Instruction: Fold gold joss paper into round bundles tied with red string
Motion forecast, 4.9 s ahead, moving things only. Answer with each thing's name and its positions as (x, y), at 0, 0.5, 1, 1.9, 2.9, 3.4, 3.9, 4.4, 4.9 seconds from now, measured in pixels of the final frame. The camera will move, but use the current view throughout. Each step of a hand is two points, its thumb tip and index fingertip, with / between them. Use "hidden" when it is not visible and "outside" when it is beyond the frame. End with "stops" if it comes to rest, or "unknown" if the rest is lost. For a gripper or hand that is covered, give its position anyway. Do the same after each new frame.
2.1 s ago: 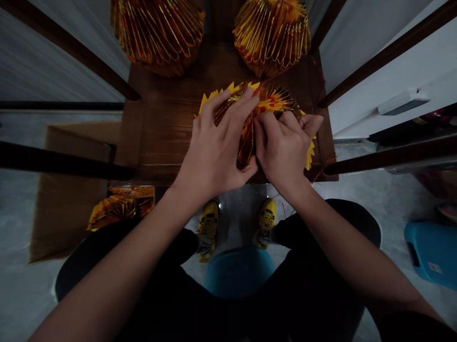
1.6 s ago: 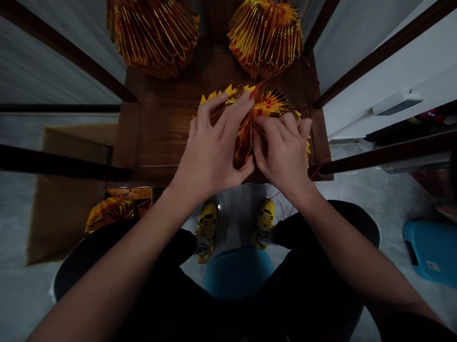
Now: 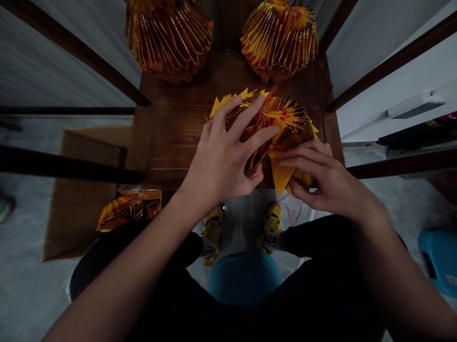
left hand: (252, 162)/(279, 131) (261, 166)/(273, 135) (254, 165)/(282, 119) (264, 160)/(277, 120) (267, 158)/(275, 117) (263, 159)/(274, 118) (257, 162)/(274, 117) (255, 166)/(270, 114) (250, 170)/(273, 135)
right hand: (289, 178)/(274, 171) (286, 144)/(287, 149) (282, 138)/(275, 141) (273, 177)/(267, 169) (277, 159)/(274, 166) (271, 168)/(267, 165) (291, 177)/(277, 168) (300, 182)/(278, 172) (288, 157)/(284, 155)

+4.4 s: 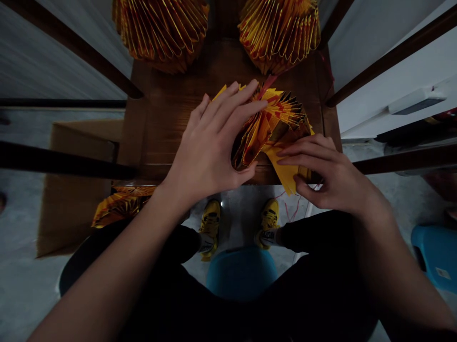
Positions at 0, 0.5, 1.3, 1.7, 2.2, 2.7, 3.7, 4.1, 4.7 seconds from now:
partly folded gold joss paper bundle: (261, 131) (261, 131) (263, 130) (265, 129) (264, 130) (263, 129) (261, 121) (258, 122) (256, 123)
left hand: (252, 162)/(268, 106) (247, 165)/(270, 129) (256, 166)/(274, 125) (257, 167)/(275, 122) (270, 167)/(281, 119) (275, 168)/(270, 107) (266, 164)/(286, 111) (265, 175)/(215, 81) (248, 180)/(241, 99)
right hand: (298, 178)/(276, 168) (286, 152)/(282, 151) (277, 131)/(272, 135) (276, 133)/(268, 135) (277, 176)/(260, 165) (279, 157)/(278, 141) (271, 132)/(268, 127) (278, 123)/(279, 93) (279, 132)/(271, 104)

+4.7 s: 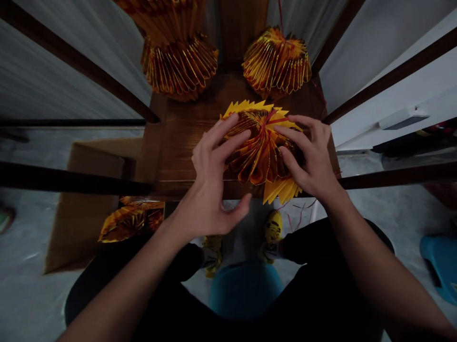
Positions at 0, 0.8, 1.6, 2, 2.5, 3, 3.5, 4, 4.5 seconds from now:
partly folded gold joss paper bundle: (262, 146) (266, 143) (276, 138) (274, 140) (272, 142) (276, 145) (277, 147) stops
left hand: (256, 195)/(251, 133) (287, 156)/(292, 144) (263, 145)/(266, 141) (262, 152)/(276, 133) (261, 155)/(278, 135) (274, 149)/(287, 129) (271, 150)/(288, 130) (272, 144)/(289, 130) (272, 156)/(288, 131)
right hand: (281, 151)/(274, 129) (295, 177)/(290, 178) (296, 155)/(298, 156) (281, 147)/(280, 153) (274, 146)/(269, 153) (282, 183)/(270, 173) (286, 173)/(291, 153) (275, 178)/(265, 166) (297, 193)/(285, 190)

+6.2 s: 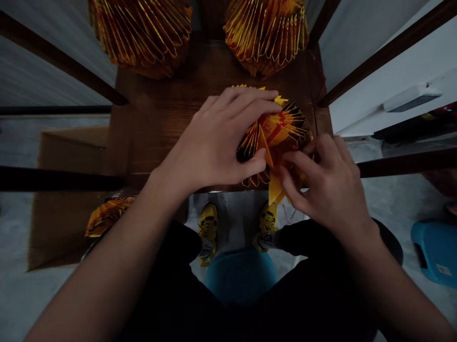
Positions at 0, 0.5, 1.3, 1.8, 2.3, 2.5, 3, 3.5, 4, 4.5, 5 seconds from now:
partly folded gold joss paper bundle: (264, 133) (270, 136) (272, 139) (273, 138) (277, 140) (278, 140) (275, 141) (272, 141) (274, 140) (275, 139) (279, 135)
left hand: (261, 150)/(288, 115) (267, 147)/(287, 115) (275, 150)/(291, 116) (276, 151)/(293, 117) (285, 158)/(295, 115) (288, 158)/(295, 115) (285, 155)/(291, 114) (279, 145)/(297, 115) (271, 150)/(295, 115) (275, 149)/(300, 111) (279, 156)/(305, 54)
right hand: (281, 171)/(283, 163) (274, 167)/(280, 172) (280, 179)/(266, 160) (279, 165)/(270, 165) (283, 177)/(290, 133) (278, 179)/(272, 144) (274, 184)/(276, 151) (276, 183)/(274, 172) (275, 171)/(272, 171) (273, 166)/(272, 169) (275, 164)/(273, 167)

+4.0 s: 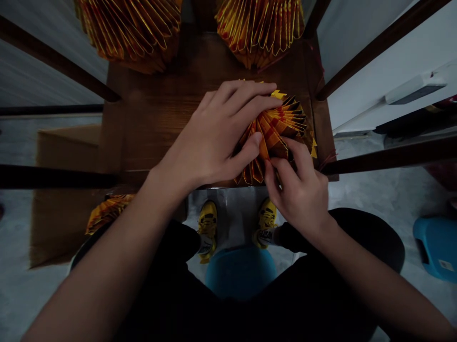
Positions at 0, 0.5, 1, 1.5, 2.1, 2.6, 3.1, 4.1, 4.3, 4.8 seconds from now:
left hand: (264, 144)/(288, 107) (268, 143)/(293, 103) (272, 150)/(291, 36) (267, 148)/(286, 99) (269, 137)/(282, 101) (258, 154)/(273, 106) (250, 159)/(273, 106) (241, 159)/(256, 133) (244, 156)/(259, 128) (243, 158)/(259, 126)
right hand: (269, 167)/(267, 167) (267, 161)/(267, 165) (269, 159)/(268, 163) (268, 165)/(273, 144) (272, 180)/(267, 169) (296, 196)/(281, 185) (280, 188)/(273, 184) (273, 157)/(270, 162) (264, 159)/(266, 170) (257, 150)/(255, 160)

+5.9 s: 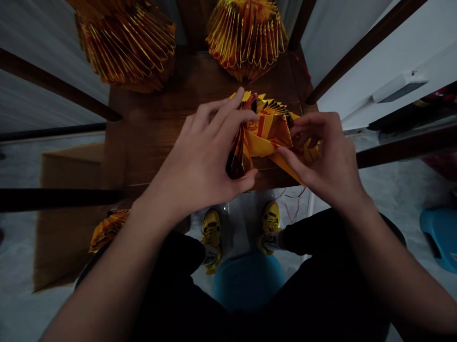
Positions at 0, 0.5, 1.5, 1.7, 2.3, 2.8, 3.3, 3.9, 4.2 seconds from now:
partly folded gold joss paper bundle: (263, 134) (260, 138) (259, 142) (260, 141) (257, 141) (259, 154) (238, 156) (226, 152) (223, 158)
left hand: (247, 168)/(257, 122) (251, 169)/(257, 117) (238, 167)/(252, 144) (237, 168)/(257, 136) (238, 168)/(259, 116) (246, 169)/(262, 110) (237, 164)/(223, 125) (215, 148)/(227, 129) (227, 126)/(228, 131)
right hand: (281, 150)/(289, 129) (261, 176)/(266, 150) (290, 192)/(274, 175) (294, 183)/(274, 173) (298, 163)/(284, 150) (263, 166)/(269, 144) (244, 195)/(234, 170) (246, 147)/(229, 131) (241, 141)/(227, 131)

